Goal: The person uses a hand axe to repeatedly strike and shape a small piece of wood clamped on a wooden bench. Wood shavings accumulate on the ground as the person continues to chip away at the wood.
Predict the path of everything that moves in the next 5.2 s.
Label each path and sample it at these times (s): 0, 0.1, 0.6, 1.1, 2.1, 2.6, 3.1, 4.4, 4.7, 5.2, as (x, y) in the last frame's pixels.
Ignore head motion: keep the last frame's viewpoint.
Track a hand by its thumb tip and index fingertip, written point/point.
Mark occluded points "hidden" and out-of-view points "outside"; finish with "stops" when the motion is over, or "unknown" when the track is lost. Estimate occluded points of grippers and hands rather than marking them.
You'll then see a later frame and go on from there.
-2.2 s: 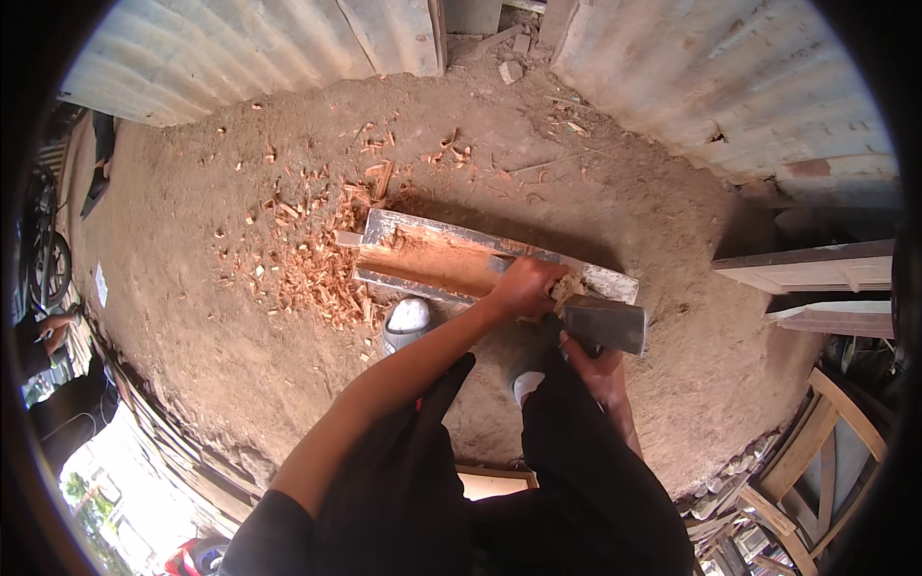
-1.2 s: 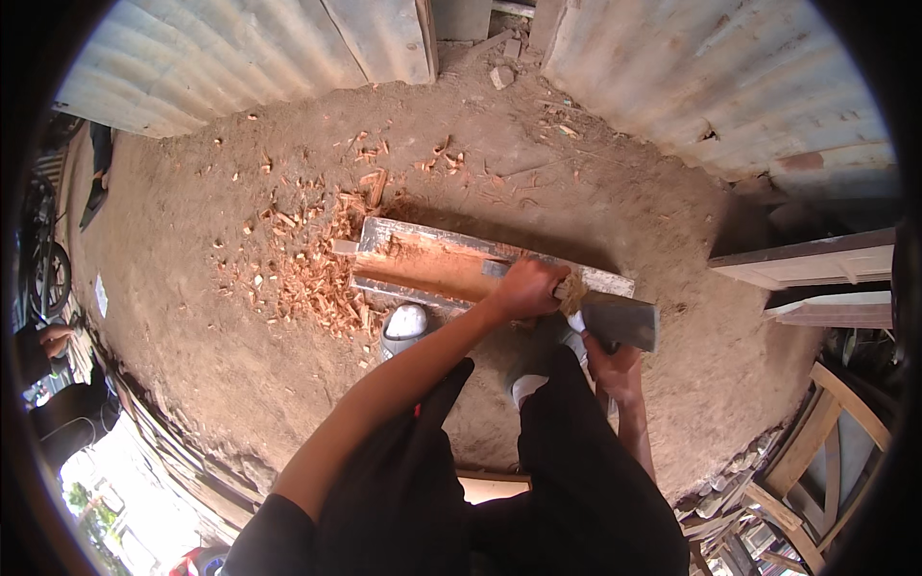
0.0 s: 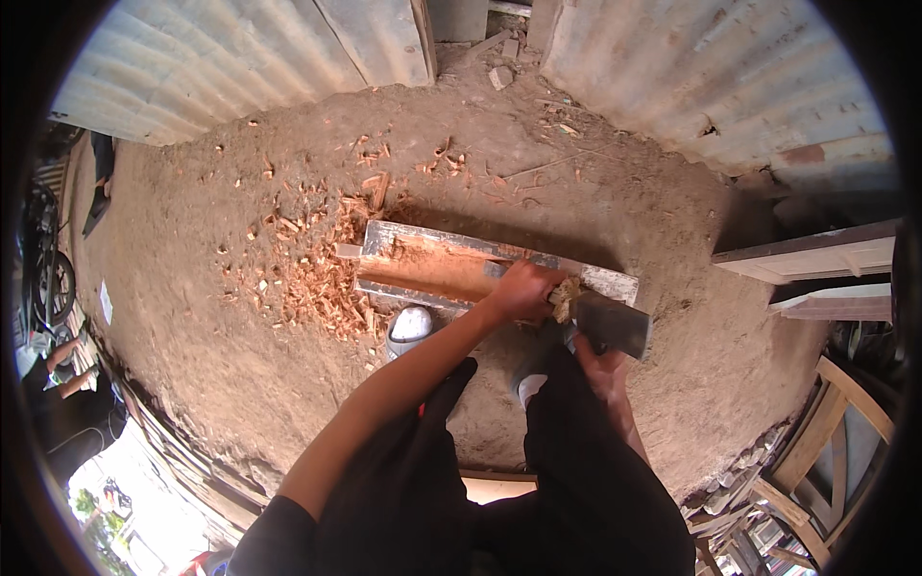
right hand: (578, 332)/(585, 312) (578, 337)/(582, 320) (582, 333)/(585, 321) (577, 348)/(580, 334) (581, 326)/(584, 321) stops

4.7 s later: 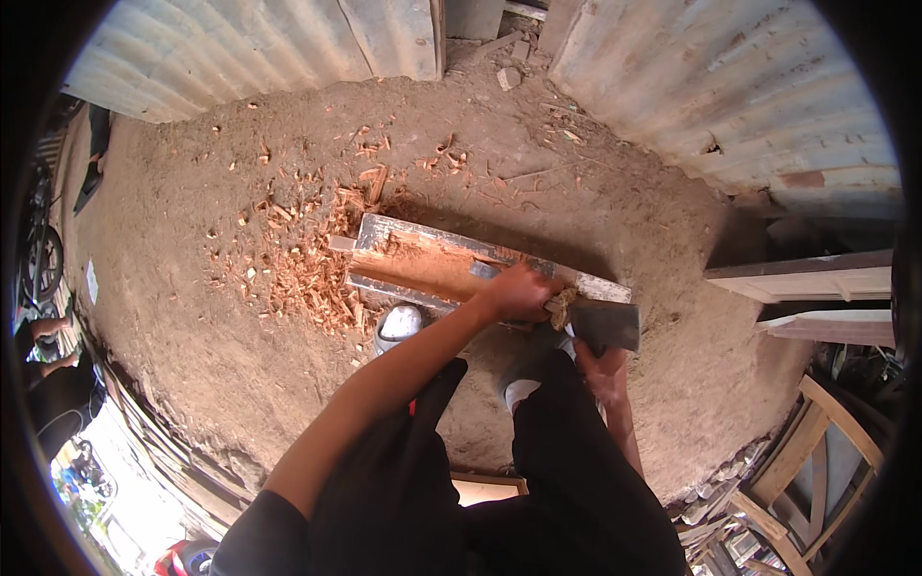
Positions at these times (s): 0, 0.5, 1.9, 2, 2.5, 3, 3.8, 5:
hand axe with steel head: (604, 327) (598, 337) (611, 336) (596, 326) (606, 326) (628, 323) (585, 329) (581, 332)
chisel with frayed wooden handle: (520, 288) (523, 285) (519, 282) (516, 279) (517, 275) (517, 276) (500, 280) (501, 278)
left hand: (544, 309)/(552, 293) (545, 307)/(555, 291) (545, 301)/(549, 283) (543, 299)/(549, 280) (549, 290)/(550, 274) (547, 290)/(547, 274) (529, 302)/(529, 282) (534, 299)/(536, 276)
right hand: (583, 337)/(586, 332) (578, 341)/(583, 329) (578, 337)/(579, 331) (575, 334)/(576, 328) (575, 339)/(577, 328) (584, 330)/(585, 322) (564, 341)/(570, 319) (559, 343)/(561, 325)

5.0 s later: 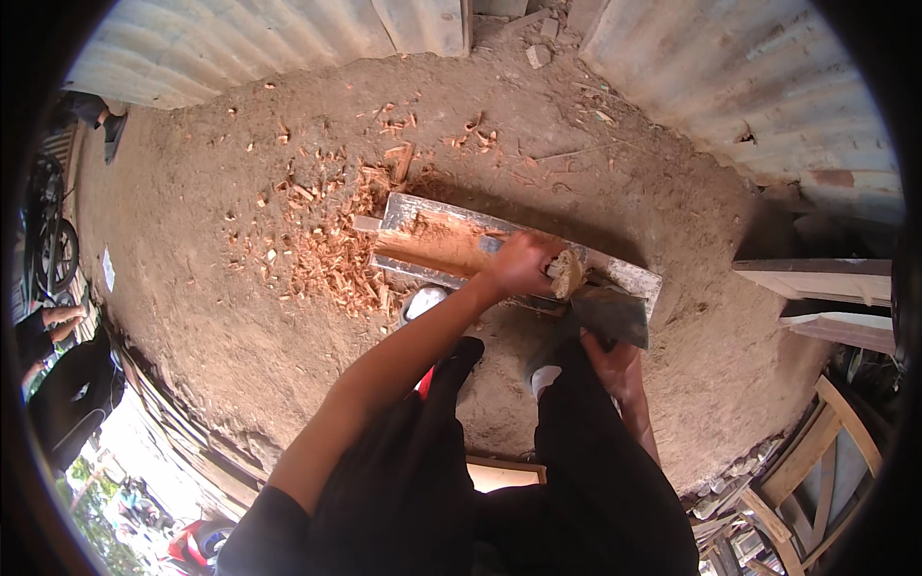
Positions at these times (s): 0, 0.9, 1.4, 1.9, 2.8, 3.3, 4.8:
hand axe with steel head: (609, 318) (624, 317) (619, 311) (619, 307) (623, 304) (638, 312) (640, 319)
right hand: (588, 330)/(589, 310) (595, 325)/(597, 308) stops

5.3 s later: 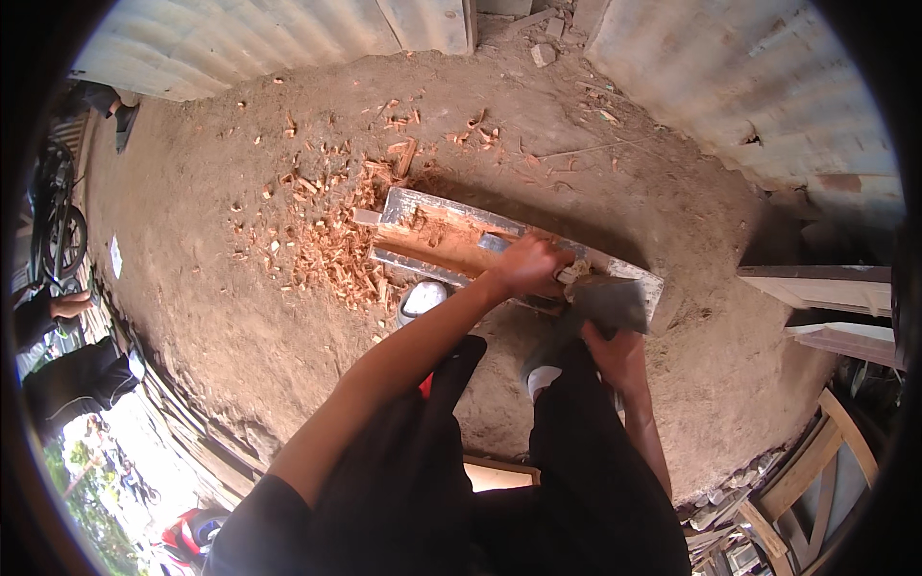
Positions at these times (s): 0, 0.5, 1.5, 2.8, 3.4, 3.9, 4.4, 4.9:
hand axe with steel head: (609, 308) (656, 304) (650, 300) (662, 275) (666, 290) (618, 272) (646, 266) (617, 275)
chisel with frayed wooden handle: (532, 262) (535, 254) (531, 253) (526, 246) (533, 245) (527, 246) (523, 244) (509, 250)
left hand: (561, 281)/(561, 263) (561, 269)/(562, 253) (558, 269)/(562, 252) (558, 260)/(558, 242) (564, 259)/(564, 239) (556, 257)/(558, 241) (554, 255)/(555, 235) (536, 269)/(545, 246)
right hand: (592, 319)/(596, 305) (602, 309)/(605, 304) (599, 311)/(605, 307) (623, 283)/(631, 283) (614, 291)/(622, 298) (590, 287)/(598, 296) (605, 273)/(611, 292) (578, 288)/(586, 290)

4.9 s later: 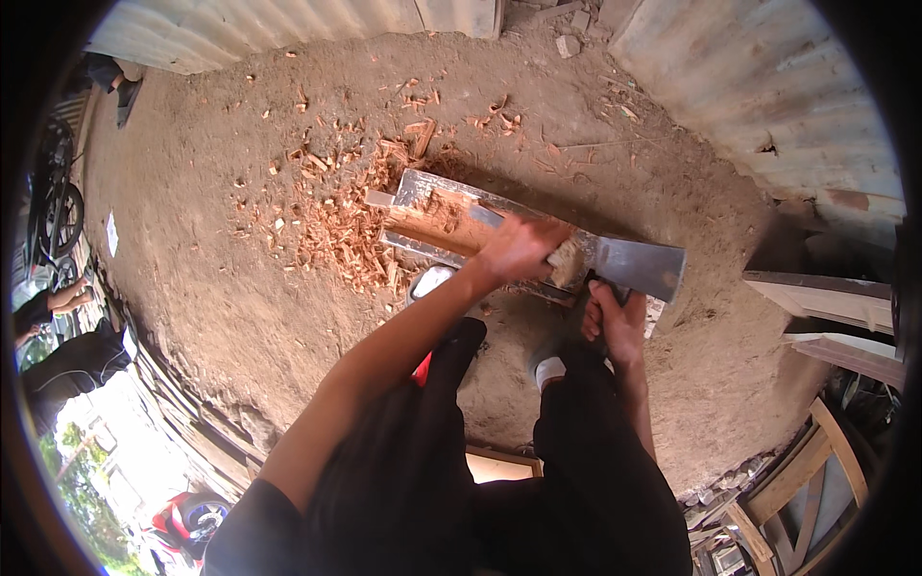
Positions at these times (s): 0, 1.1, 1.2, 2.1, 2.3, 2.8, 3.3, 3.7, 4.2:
hand axe with steel head: (632, 271) (632, 322) (627, 331) (603, 314) (608, 325) (601, 327) (604, 330) (599, 330) (592, 335)
chisel with frayed wooden handle: (524, 239) (525, 257) (526, 258) (524, 248) (528, 247) (527, 258) stops
left hand: (550, 260)/(561, 237) (536, 294)/(565, 274) (535, 295)/(564, 276) (539, 279)/(546, 262) (542, 277)/(549, 259) (536, 293)/(549, 275) (521, 303)/(535, 282) (519, 301)/(536, 281) (528, 299)/(540, 276)
right hand: (593, 281)/(601, 284) (608, 330)/(610, 313) (607, 343)/(608, 323) (587, 323)/(591, 310) (582, 329)/(587, 315) (583, 335)/(585, 318) (586, 340)/(587, 322) (583, 339)/(584, 321) (577, 342)/(578, 325)

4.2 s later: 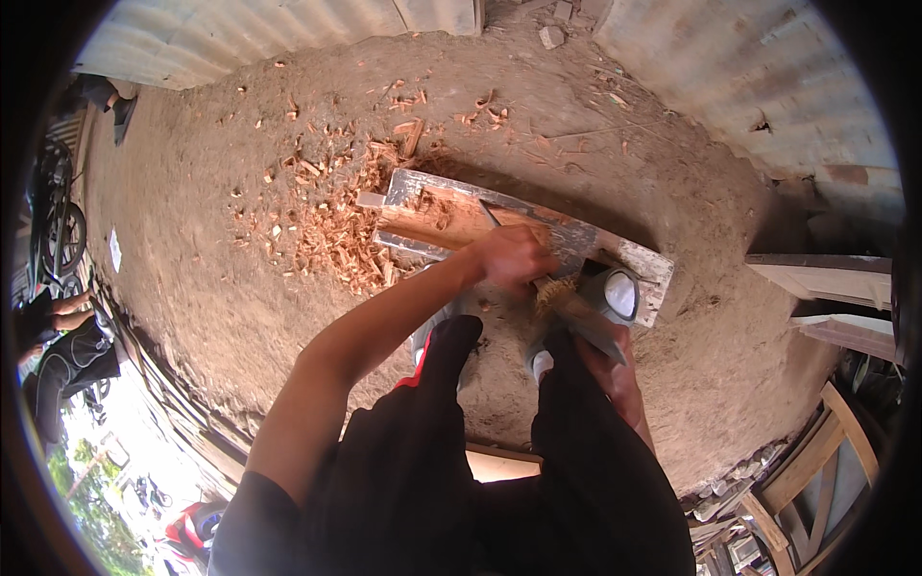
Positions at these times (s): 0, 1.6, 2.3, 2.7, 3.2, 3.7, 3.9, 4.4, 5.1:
hand axe with steel head: (589, 325) (639, 270) (683, 277) (666, 289) (671, 290) (688, 302) (676, 302) (687, 304) (667, 295)
chisel with frayed wooden handle: (519, 252) (518, 255) (551, 292) (571, 282) (570, 275) (568, 267) (568, 267) (577, 271) (570, 267)
left hand: (523, 292)/(533, 269) (533, 288)/(551, 262) (566, 325)/(581, 311) (594, 311)/(602, 291) (603, 295)/(605, 277) (606, 291)/(605, 270) (610, 289)/(608, 268) stops
right hand: (574, 333)/(574, 316) (610, 292)/(611, 284) (662, 299)/(655, 299) (652, 314)/(641, 309) (643, 326)/(646, 309) (657, 337)/(661, 316) (648, 333)/(652, 320) (640, 326)/(652, 304) (652, 330)/(665, 309)

